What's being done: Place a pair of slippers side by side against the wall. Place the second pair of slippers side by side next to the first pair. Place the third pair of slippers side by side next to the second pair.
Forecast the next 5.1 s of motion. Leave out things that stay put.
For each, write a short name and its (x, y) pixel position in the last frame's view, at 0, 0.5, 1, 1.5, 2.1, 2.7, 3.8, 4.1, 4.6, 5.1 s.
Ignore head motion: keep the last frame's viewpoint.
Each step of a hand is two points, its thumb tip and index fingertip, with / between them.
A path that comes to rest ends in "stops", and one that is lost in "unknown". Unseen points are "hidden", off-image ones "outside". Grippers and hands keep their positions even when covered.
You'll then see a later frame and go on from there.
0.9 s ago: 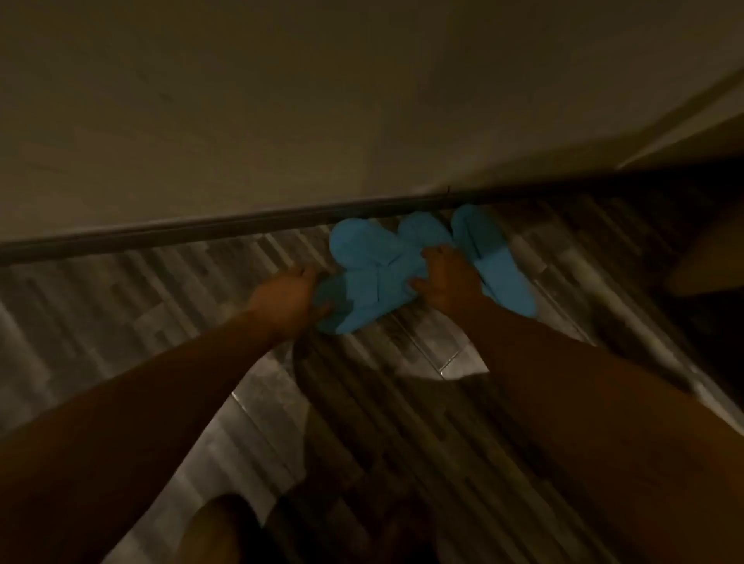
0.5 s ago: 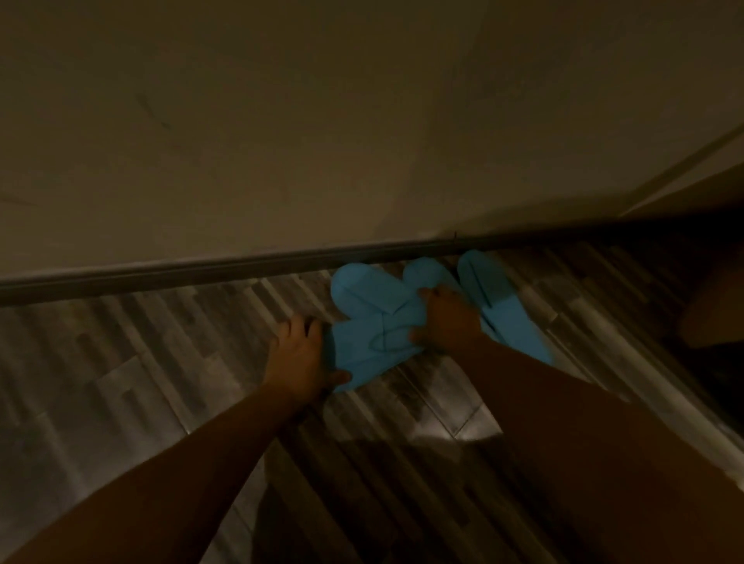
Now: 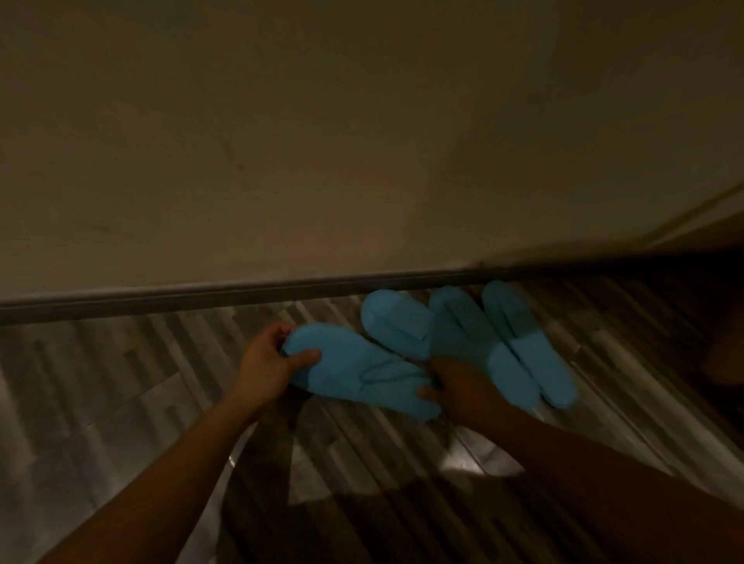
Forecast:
blue slipper: (360, 370) (229, 397) (212, 401) (229, 381) stops
blue slipper: (409, 328) (409, 328) (409, 328) (409, 328) (419, 342) (303, 388) (297, 385) stops
blue slipper: (484, 347) (484, 347) (484, 347) (484, 347) (484, 347) (484, 347) (484, 347) (489, 343) (482, 344) (414, 363)
left hand: (318, 355)/(304, 342) (224, 315)/(200, 318) (204, 339)/(192, 312) (364, 318)/(356, 328) (377, 324)/(353, 309) (290, 324)/(280, 300) (348, 303)/(343, 289) (442, 306)/(426, 315) (449, 309)/(433, 305) (395, 309)/(380, 304)
right hand: (409, 387)/(422, 369) (245, 450)/(267, 438) (218, 450)/(247, 458) (463, 363)/(476, 367) (464, 370)/(483, 363) (318, 451)/(328, 440) (463, 356)/(482, 354) (503, 374)/(520, 375) (487, 390)/(510, 380) (415, 414)/(433, 392)

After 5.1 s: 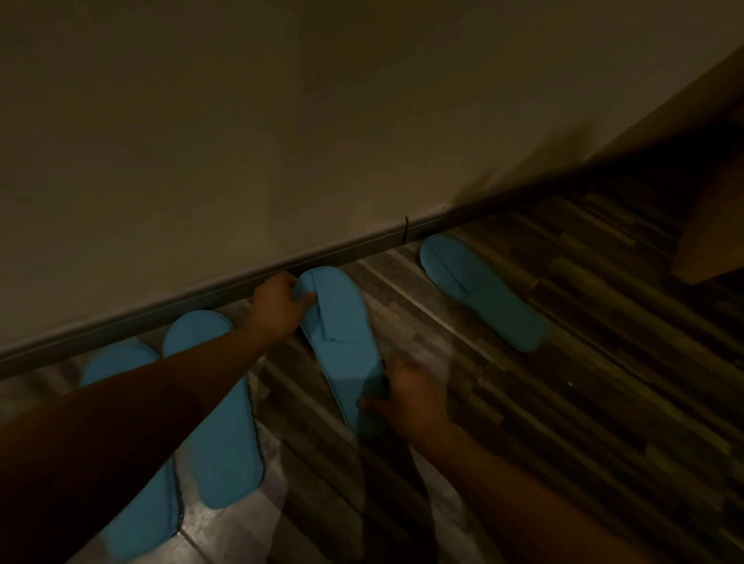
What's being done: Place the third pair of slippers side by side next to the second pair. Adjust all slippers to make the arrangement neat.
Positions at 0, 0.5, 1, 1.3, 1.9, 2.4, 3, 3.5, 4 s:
blue slipper: (482, 292) (482, 292) (471, 291) (436, 318) (397, 331) (394, 326) stops
left hand: (316, 295)/(300, 293) (361, 365)/(341, 305) (368, 395)/(355, 318) (369, 395)/(354, 318) (369, 393)/(353, 317) (366, 403)/(346, 323) (369, 398)/(347, 321) (205, 418)/(175, 349) (149, 486)/(111, 409)
right hand: (359, 403)/(378, 372) (458, 311)/(484, 296) (466, 312)/(498, 285) (425, 334)/(457, 309) (391, 348)/(422, 302) (398, 383)/(393, 308) (396, 385)/(391, 306) (252, 430)/(247, 338) (215, 484)/(199, 375)

